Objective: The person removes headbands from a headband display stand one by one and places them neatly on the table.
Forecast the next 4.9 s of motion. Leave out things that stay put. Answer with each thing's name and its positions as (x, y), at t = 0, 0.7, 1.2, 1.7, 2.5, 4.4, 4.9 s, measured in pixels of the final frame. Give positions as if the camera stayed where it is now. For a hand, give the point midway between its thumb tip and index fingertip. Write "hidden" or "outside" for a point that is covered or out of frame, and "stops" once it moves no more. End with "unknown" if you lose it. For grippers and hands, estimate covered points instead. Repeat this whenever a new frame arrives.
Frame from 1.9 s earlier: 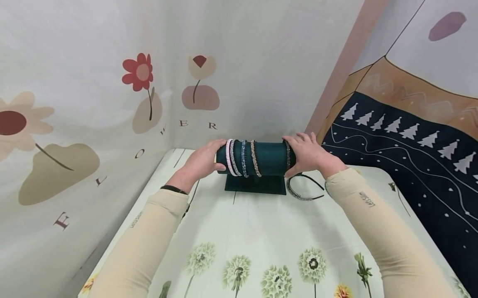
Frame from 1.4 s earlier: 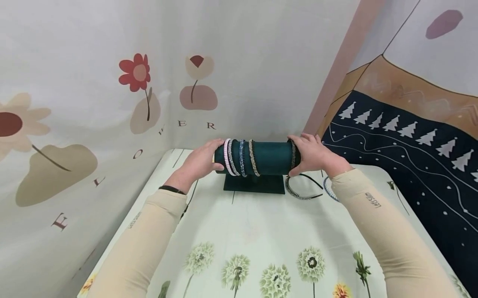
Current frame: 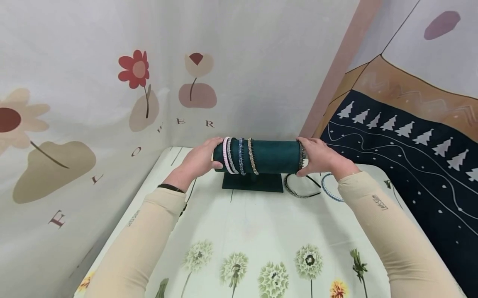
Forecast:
black toothed headband: (302, 155) (306, 154) (335, 163) (370, 177) (365, 190) (361, 189) (361, 189)
right hand: (291, 155) (295, 154) (327, 158) (373, 181) (371, 192) (364, 177) (325, 195)

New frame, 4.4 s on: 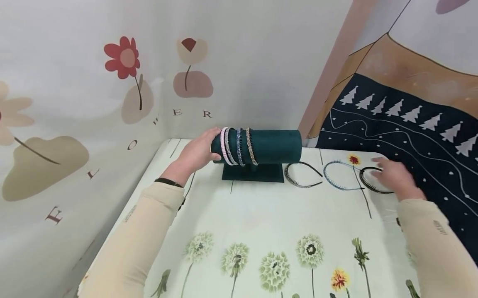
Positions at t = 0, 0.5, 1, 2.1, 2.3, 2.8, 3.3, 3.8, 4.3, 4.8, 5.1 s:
gold beaded headband: (249, 147) (249, 147) (249, 147) (249, 147) (249, 147) (249, 148) (250, 149) (258, 148) (272, 145) (292, 143) (299, 142)
right hand: (368, 167) (327, 186) (326, 186) (311, 128) (265, 145) (243, 152) (241, 150) (248, 146) (260, 144) (277, 142) (284, 142)

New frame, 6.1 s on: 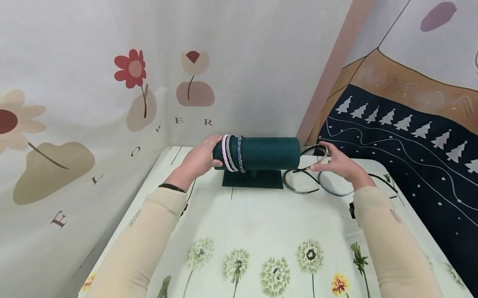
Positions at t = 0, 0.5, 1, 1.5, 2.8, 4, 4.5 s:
gold beaded headband: (325, 153) (341, 153) (334, 181) (303, 207) (292, 210) (290, 213) (290, 213)
right hand: (310, 153) (326, 151) (322, 181) (301, 208) (288, 211) (257, 188) (234, 163)

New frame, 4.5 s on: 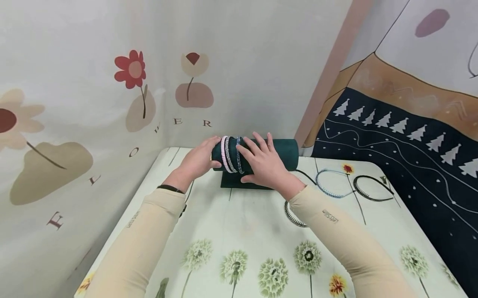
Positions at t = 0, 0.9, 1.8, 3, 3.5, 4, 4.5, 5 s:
dark blue beaded headband: (238, 156) (240, 153) (243, 152) (282, 149) (278, 151) (299, 149) (313, 157) (339, 175)
right hand: (233, 164) (230, 154) (233, 152) (270, 150) (268, 151) (286, 151) (300, 156) (326, 174)

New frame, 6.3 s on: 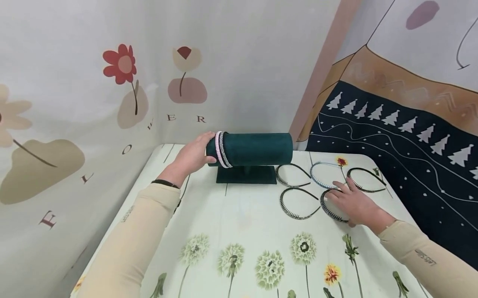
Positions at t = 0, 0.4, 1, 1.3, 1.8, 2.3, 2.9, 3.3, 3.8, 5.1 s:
dark blue beaded headband: (324, 206) (325, 207) (326, 208) (326, 208) (326, 206) (330, 190) stops
right hand: (333, 211) (328, 212) (327, 211) (326, 211) (321, 203) (307, 185) (305, 157) (273, 147) (219, 151) (220, 149)

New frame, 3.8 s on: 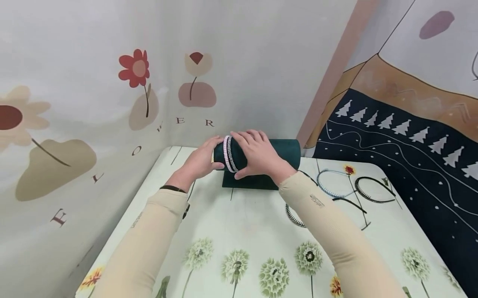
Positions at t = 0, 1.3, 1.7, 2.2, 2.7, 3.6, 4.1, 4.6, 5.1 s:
silver beaded headband: (230, 154) (235, 154) (237, 154) (238, 153) (248, 152) (262, 150) (269, 149) (276, 149) (287, 149)
right hand: (227, 155) (227, 153) (227, 153) (229, 152) (237, 150) (251, 149) (256, 149) (262, 149) (273, 149)

